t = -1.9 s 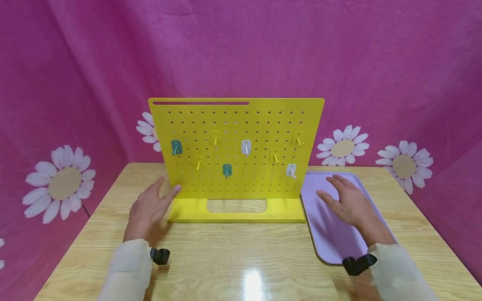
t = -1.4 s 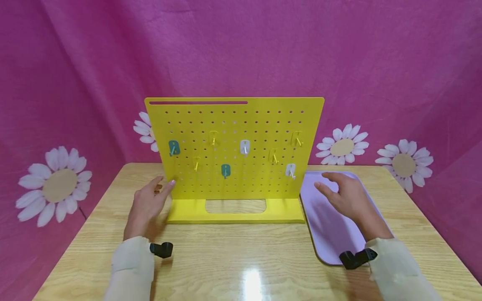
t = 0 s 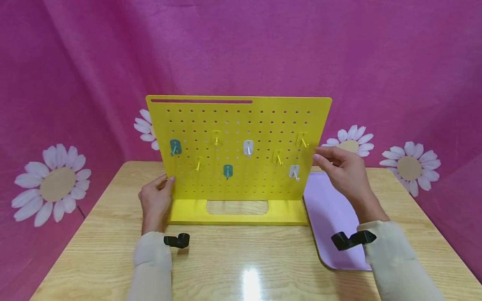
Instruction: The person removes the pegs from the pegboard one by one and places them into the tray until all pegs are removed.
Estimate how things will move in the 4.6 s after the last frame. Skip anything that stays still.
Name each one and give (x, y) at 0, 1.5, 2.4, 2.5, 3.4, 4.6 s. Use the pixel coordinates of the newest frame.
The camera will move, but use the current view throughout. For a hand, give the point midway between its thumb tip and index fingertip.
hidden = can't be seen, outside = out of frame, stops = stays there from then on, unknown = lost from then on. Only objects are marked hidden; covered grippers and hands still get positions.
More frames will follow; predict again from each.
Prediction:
yellow peg hook: (303, 140) (331, 144) (329, 174) (328, 177) (314, 187) (315, 191)
right hand: (313, 152) (332, 152) (330, 177) (328, 180) (317, 185) (306, 178)

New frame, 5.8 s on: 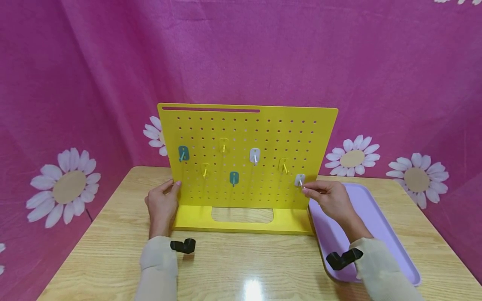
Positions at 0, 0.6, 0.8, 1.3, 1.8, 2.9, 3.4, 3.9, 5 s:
white peg hook: (300, 181) (300, 179) (302, 178) (314, 178) (332, 182) (332, 195) (327, 197) stops
right hand: (304, 188) (304, 187) (306, 186) (317, 187) (332, 187) (331, 196) (332, 188) (330, 184) (294, 174)

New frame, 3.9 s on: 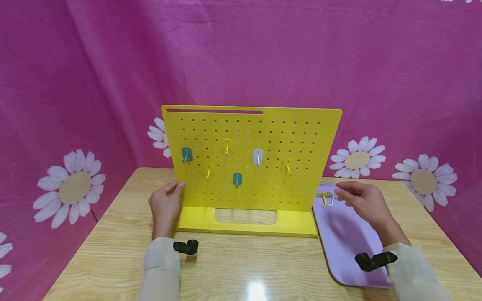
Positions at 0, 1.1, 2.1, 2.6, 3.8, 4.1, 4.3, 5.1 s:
yellow peg hook: (287, 168) (287, 168) (288, 167) (307, 168) (345, 187) (344, 194) (344, 197) (338, 205)
right hand: (334, 186) (297, 176) (291, 174) (311, 176) (345, 191) (344, 198) (343, 201) (337, 197)

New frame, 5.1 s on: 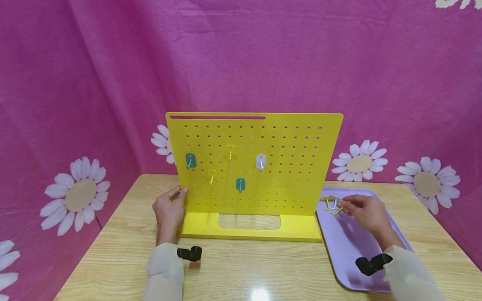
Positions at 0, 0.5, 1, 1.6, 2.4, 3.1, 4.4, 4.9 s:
white peg hook: (261, 161) (261, 161) (261, 161) (261, 161) (261, 162) (276, 161) (339, 180) (347, 189)
right hand: (340, 200) (331, 187) (305, 178) (275, 174) (263, 170) (278, 170) (340, 187) (347, 193)

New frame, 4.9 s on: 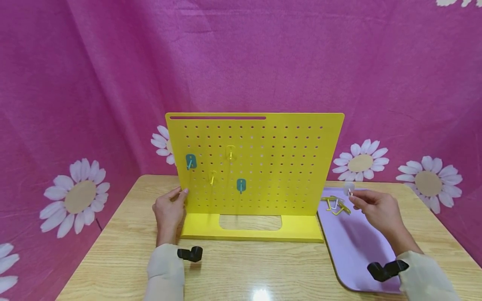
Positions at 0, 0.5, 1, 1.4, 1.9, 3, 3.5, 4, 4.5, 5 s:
white peg hook: (349, 189) (351, 196) (349, 203) stops
right hand: (348, 193) (348, 200) (348, 204) (345, 195) (337, 190) (281, 190) (258, 190) (243, 191) (242, 191) (248, 191)

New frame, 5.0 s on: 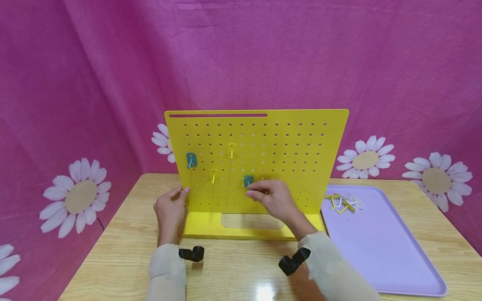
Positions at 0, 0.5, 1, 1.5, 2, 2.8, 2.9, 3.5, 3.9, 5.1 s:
green peg hook: (249, 181) (270, 182) (299, 188) (334, 192) (343, 198) (338, 203) (334, 205) (333, 212) stops
right hand: (250, 190) (271, 191) (300, 196) (333, 199) (341, 202) (336, 207) (335, 206) (330, 196) (320, 190) (257, 169)

